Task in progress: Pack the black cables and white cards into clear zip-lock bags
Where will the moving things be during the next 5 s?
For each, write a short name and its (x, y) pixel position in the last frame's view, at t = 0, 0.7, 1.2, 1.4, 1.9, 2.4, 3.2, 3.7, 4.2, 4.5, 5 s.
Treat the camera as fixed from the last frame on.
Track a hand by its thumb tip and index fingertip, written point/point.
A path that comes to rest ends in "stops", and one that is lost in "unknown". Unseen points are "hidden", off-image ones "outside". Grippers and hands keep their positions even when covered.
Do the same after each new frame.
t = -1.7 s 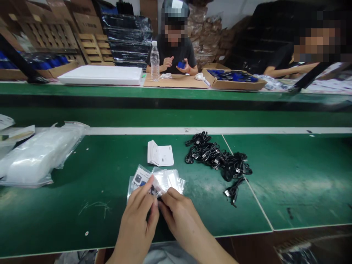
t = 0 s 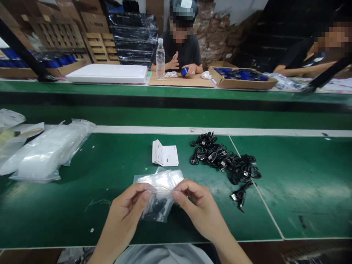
clear zip-lock bag: (159, 205) (164, 204) (163, 200) (161, 203) (159, 211) (163, 215) (159, 222) hidden hidden hidden hidden
white printed card: (156, 209) (163, 208) (161, 211) (160, 213) (158, 216) (162, 218) (159, 226) hidden hidden hidden hidden
coiled black cable: (157, 208) (165, 207) (162, 210) (161, 212) (159, 216) (165, 218) (159, 224) hidden hidden hidden hidden
clear zip-lock bag: hidden hidden hidden hidden hidden hidden hidden (176, 186) (174, 189) (166, 189) (156, 204)
left hand: (150, 190)/(152, 191) (150, 190)/(149, 198) (154, 195)/(158, 202) (152, 199)/(157, 205) (148, 196)/(152, 200) (152, 196)/(154, 207) (157, 204)/(160, 211) unknown
right hand: (173, 193)/(174, 199) (176, 190)/(176, 198) (157, 201)/(165, 209) (157, 200)/(165, 218) (169, 193)/(170, 203) (173, 198)/(172, 208) (162, 204)/(162, 214) (183, 179)/(187, 162) (185, 181)/(187, 186) (184, 186)/(184, 196) (154, 203)/(154, 211)

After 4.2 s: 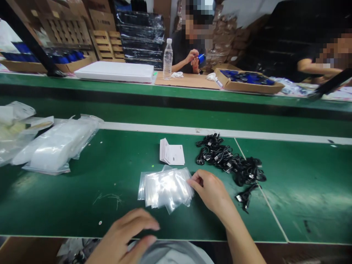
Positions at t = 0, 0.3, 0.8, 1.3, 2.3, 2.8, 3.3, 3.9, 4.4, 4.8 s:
clear zip-lock bag: (180, 187) (174, 186) (165, 200) (166, 200) (170, 190) (162, 186) (157, 183) (137, 168) (147, 169) (151, 172)
white printed card: hidden hidden hidden hidden hidden (167, 152) (177, 155) (156, 208) (162, 200) (167, 198)
left hand: (157, 231)/(165, 230) (160, 201)/(165, 198) (162, 202)/(167, 197) (164, 200)/(162, 214) (167, 198)/(164, 208) (163, 196)/(159, 209) (160, 189)/(160, 198) (138, 179)/(140, 187) (148, 186)/(150, 192) (157, 191)/(159, 198)
right hand: (191, 180)/(193, 184) (191, 184)/(191, 194) (164, 199)/(163, 206) (171, 205)/(169, 211) (182, 196)/(178, 199) (160, 143)/(168, 140) (178, 153)/(180, 160) (155, 216)/(164, 185) (169, 203)/(162, 205) (173, 203)/(171, 211)

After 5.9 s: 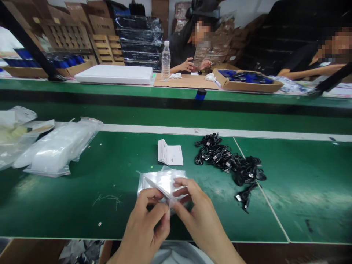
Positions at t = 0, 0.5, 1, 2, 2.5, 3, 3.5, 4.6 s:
clear zip-lock bag: (156, 187) (164, 186) (162, 181) (160, 181) (166, 186) (164, 210) (168, 215) (168, 211)
white printed card: (157, 188) (161, 183) (162, 178) (157, 176) (162, 180) (161, 223) (168, 220) (169, 227)
coiled black cable: (245, 197) (245, 197) (248, 191) (176, 190) (170, 185) (161, 207) (162, 217) hidden
left hand: (162, 211)/(170, 215) (165, 213)/(172, 218) (170, 195)/(169, 200) (167, 199)/(170, 203) (171, 209)/(177, 215) (172, 209)/(169, 203) (163, 193)/(164, 203) (161, 198)/(165, 208)
right hand: (174, 201)/(170, 193) (174, 192)/(176, 202) (241, 184)/(247, 200) (183, 204)/(175, 194) (181, 197)/(179, 198) (177, 204)/(174, 208) (182, 196)/(184, 204) (171, 205)/(166, 212)

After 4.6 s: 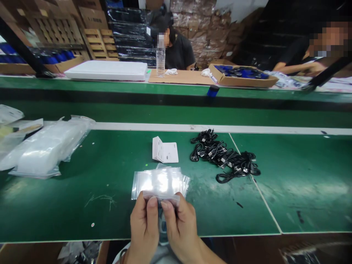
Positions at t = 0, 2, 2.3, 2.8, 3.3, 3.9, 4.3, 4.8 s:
clear zip-lock bag: hidden (151, 203) (156, 206) (158, 199) (157, 203) (157, 202) (157, 201) (159, 200)
left hand: (154, 197)/(159, 206) (122, 223)/(129, 198) (148, 199)/(141, 185) (154, 212)/(159, 199) (153, 207)/(158, 199) (152, 205)/(158, 201) (152, 205)/(158, 202) (157, 201)/(156, 214)
right hand: (164, 203)/(160, 210) (161, 211)/(154, 207) (174, 203)/(175, 186) (155, 202)/(160, 211) (155, 202)/(157, 213) (155, 199)/(159, 204) (157, 198)/(156, 205) (164, 211)/(155, 197)

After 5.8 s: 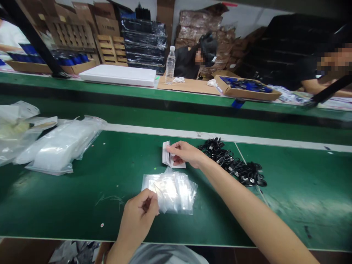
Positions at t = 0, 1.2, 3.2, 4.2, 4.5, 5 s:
clear zip-lock bag: (161, 191) (128, 155) (160, 191) (161, 185) (166, 187) (167, 192)
white printed card: (167, 153) (144, 214) (155, 188) (159, 183) (163, 182) (162, 187)
coiled black cable: (236, 185) (236, 185) hidden (180, 206) (188, 208) (169, 193)
left hand: (157, 196)/(156, 211) (123, 175)/(126, 182) (172, 202)/(170, 207) (172, 207)/(176, 208) (171, 211)/(175, 218) (176, 218)/(185, 226)
right hand: (162, 147)/(169, 152) (138, 230)/(142, 206) (227, 188)/(217, 178) (181, 214)/(192, 231) (185, 228)/(178, 221) (182, 206)/(185, 195)

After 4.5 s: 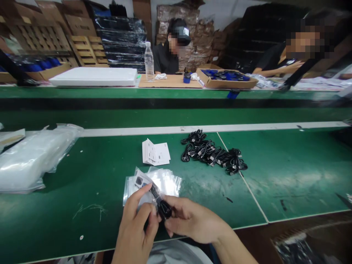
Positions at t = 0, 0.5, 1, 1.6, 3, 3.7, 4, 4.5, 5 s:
clear zip-lock bag: (146, 187) (147, 192) (148, 212) (149, 217) (152, 215) (155, 214) (156, 217) hidden hidden
white printed card: (142, 183) (142, 188) (143, 217) (145, 222) (151, 220) hidden hidden hidden hidden
coiled black cable: (162, 205) (147, 193) (139, 218) (144, 218) (144, 211) (146, 212) (146, 216) hidden hidden
left hand: (151, 211)/(156, 217) (155, 217)/(164, 223) (156, 216)/(153, 214) (143, 199)/(144, 205) (144, 197)/(148, 206) (154, 206)/(152, 220) (155, 206)/(156, 215) unknown
right hand: (160, 226)/(155, 220) (164, 203)/(166, 192) (164, 202)/(158, 193) (168, 197)/(168, 206) (164, 199)/(162, 210) (160, 203)/(159, 215) (159, 204)/(158, 214) (155, 207)/(151, 186) (158, 192)/(154, 185)

